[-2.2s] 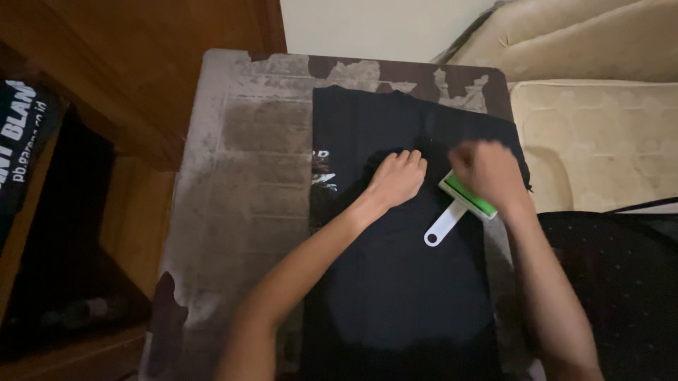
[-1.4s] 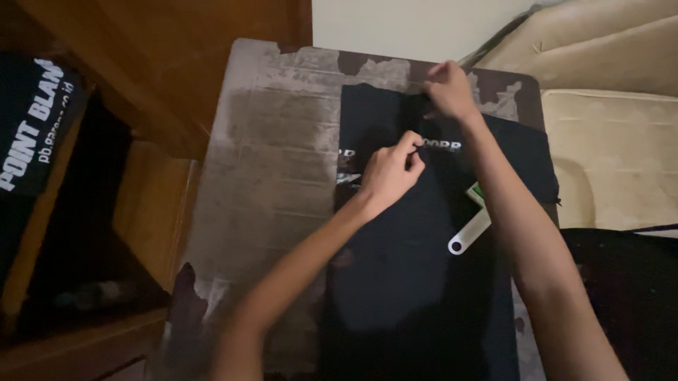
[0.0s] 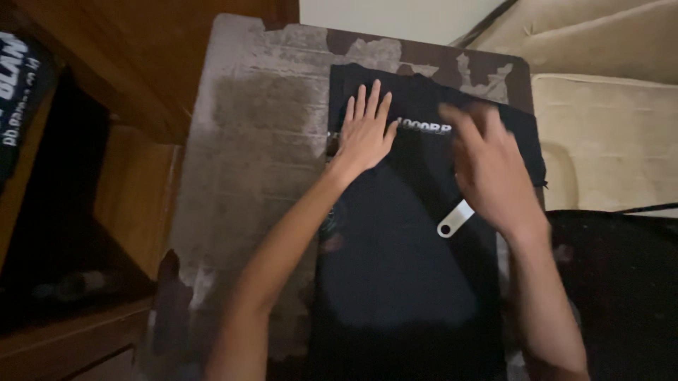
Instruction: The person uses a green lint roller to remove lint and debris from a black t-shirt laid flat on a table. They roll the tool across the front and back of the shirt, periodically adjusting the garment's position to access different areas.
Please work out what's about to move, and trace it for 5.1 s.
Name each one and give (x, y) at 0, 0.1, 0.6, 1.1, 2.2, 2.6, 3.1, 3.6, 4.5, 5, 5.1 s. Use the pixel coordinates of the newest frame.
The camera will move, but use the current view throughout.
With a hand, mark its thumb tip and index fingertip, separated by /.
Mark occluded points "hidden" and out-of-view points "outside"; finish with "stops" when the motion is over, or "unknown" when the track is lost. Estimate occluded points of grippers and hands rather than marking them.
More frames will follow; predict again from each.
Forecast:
green and white lint roller: (462, 212) (462, 212) (496, 193) (457, 153) (386, 113) (367, 105) (358, 74) (354, 106) (376, 77) (377, 114) (389, 88)
left hand: (396, 124)/(387, 92) (406, 135)/(399, 96) (404, 164)/(398, 125) (381, 184)/(386, 158) (341, 145)/(334, 110) (340, 144)/(332, 112) (335, 141)/(322, 111) (335, 142)/(323, 113) (349, 149)/(341, 116) stops
right hand: (461, 157)/(449, 118) (476, 207)/(455, 173) (468, 236)/(452, 211) (474, 197)/(463, 171) (419, 144)/(394, 129) (392, 139)/(374, 126) (372, 113)/(355, 96) (365, 134)/(371, 131) (382, 98)/(389, 99) (379, 145)/(386, 144) (387, 118)/(396, 118)

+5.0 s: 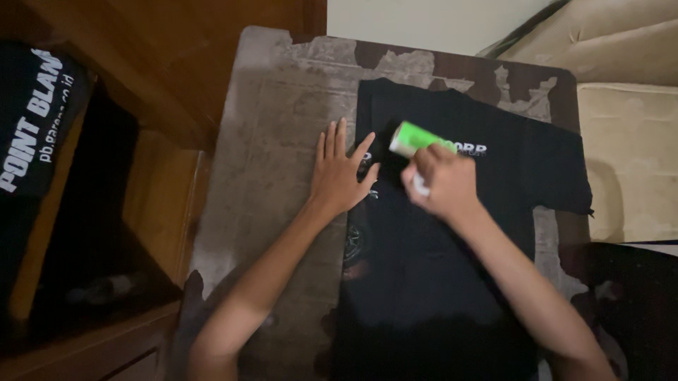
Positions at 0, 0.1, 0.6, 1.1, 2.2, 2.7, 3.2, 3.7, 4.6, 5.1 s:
green and white lint roller: (417, 145) (432, 118) (418, 169) (413, 129) (402, 140) (401, 157) (396, 104) (397, 127) (416, 99) (407, 147)
left hand: (376, 168)/(371, 132) (377, 168)/(372, 133) (368, 158)/(371, 131) (368, 158)/(368, 130) (365, 155)/(358, 125) (364, 159)/(360, 129) (367, 159)/(361, 129) (363, 162)/(354, 125) (365, 163)/(372, 156) (356, 157)/(362, 160)
right hand: (412, 166)/(419, 164) (422, 137)/(431, 137) (424, 191)/(428, 190) (406, 158)/(409, 149) (412, 164)/(418, 158) (412, 180)/(418, 178) (398, 129)/(403, 122) (404, 148)/(413, 146) (412, 118)/(423, 114) (410, 178)/(415, 170)

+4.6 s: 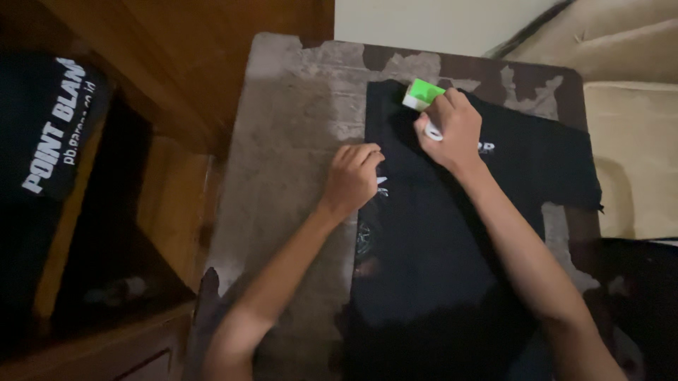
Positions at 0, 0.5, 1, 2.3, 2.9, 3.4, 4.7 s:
green and white lint roller: (424, 98) (416, 146) (413, 170) (416, 175) (414, 169) (406, 101) (429, 98)
left hand: (374, 163)/(381, 155) (366, 157)/(372, 160) (364, 156)/(369, 159) (367, 158)/(366, 159) (367, 156)/(367, 158) (366, 156)/(366, 158) (365, 143)/(357, 144)
right hand: (420, 117)/(432, 113) (420, 177)/(425, 169) (428, 188)/(433, 185) (413, 198)/(420, 193) (423, 188)/(431, 186) (405, 127)/(412, 119) (417, 124)/(423, 115)

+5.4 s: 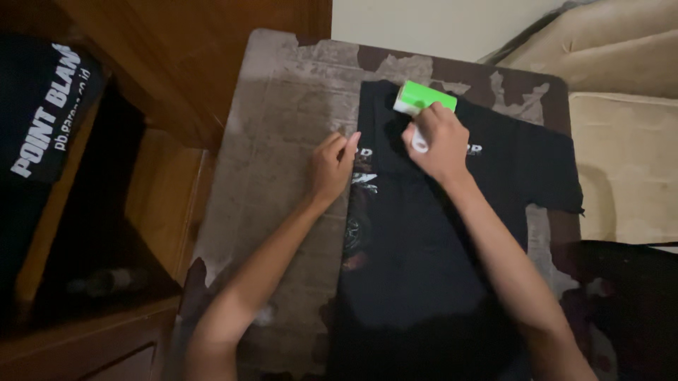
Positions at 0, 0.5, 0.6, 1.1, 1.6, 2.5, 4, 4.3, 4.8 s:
green and white lint roller: (424, 103) (412, 146) (408, 117) (409, 177) (396, 140) (402, 117) (402, 111) (406, 137) (405, 122)
right hand: (408, 127)/(415, 119) (416, 177)/(423, 164) (405, 148)/(413, 136) (418, 206)/(421, 196) (395, 168)/(405, 159) (397, 135)/(400, 130) (420, 150)/(397, 123) (430, 158)/(403, 140) (424, 151)/(401, 131)

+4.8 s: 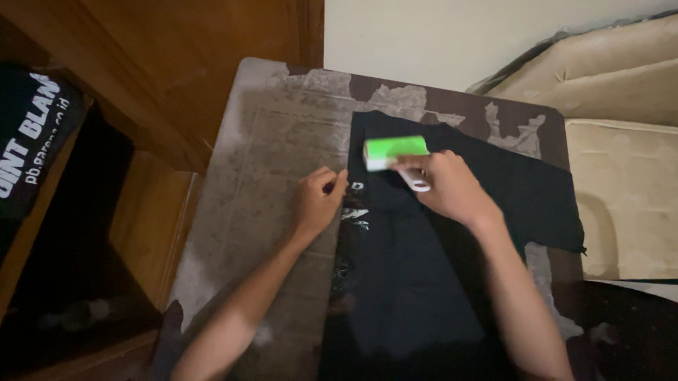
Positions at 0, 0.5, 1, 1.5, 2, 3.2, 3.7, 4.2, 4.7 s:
green and white lint roller: (395, 156) (392, 148) (389, 141) (396, 163) (395, 173) (396, 165) (401, 147) (402, 145) (391, 143)
left hand: (346, 173)/(341, 186) (344, 172)/(335, 186) (343, 171)/(336, 187) (341, 171)/(335, 184) (343, 172)/(337, 184) (354, 185)/(347, 186) stops
right hand: (414, 185)/(390, 165) (410, 186)/(391, 161) (412, 180)/(388, 157) (417, 184)/(392, 170) (418, 189)/(393, 173) (414, 203)/(394, 177) (413, 187)/(396, 161) (416, 184)/(397, 159) (410, 178)/(387, 159)

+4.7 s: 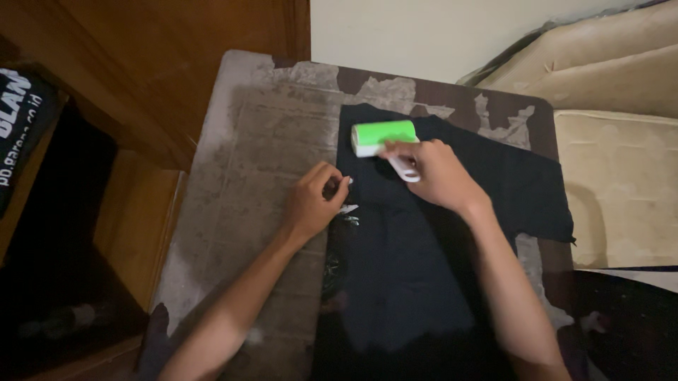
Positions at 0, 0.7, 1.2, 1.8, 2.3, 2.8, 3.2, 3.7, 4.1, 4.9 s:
green and white lint roller: (385, 141) (387, 158) (383, 146) (387, 177) (382, 152) (381, 150) (380, 144) (384, 165) (403, 144) (394, 168)
left hand: (348, 178)/(338, 180) (349, 182)/(339, 185) (348, 183)/(339, 184) (348, 183)/(340, 186) (349, 183)/(342, 187) (350, 183)/(341, 185) (350, 182)/(341, 184) (349, 183)/(340, 187) (355, 194)/(351, 188) (348, 186)/(346, 183)
right hand: (404, 176)/(381, 156) (408, 183)/(384, 166) (404, 183)/(382, 161) (415, 199)/(384, 184) (405, 188)/(378, 168) (398, 190)/(376, 168) (403, 181)/(378, 159) (413, 195)/(384, 176) (411, 182)/(393, 159) (421, 201)/(396, 179)

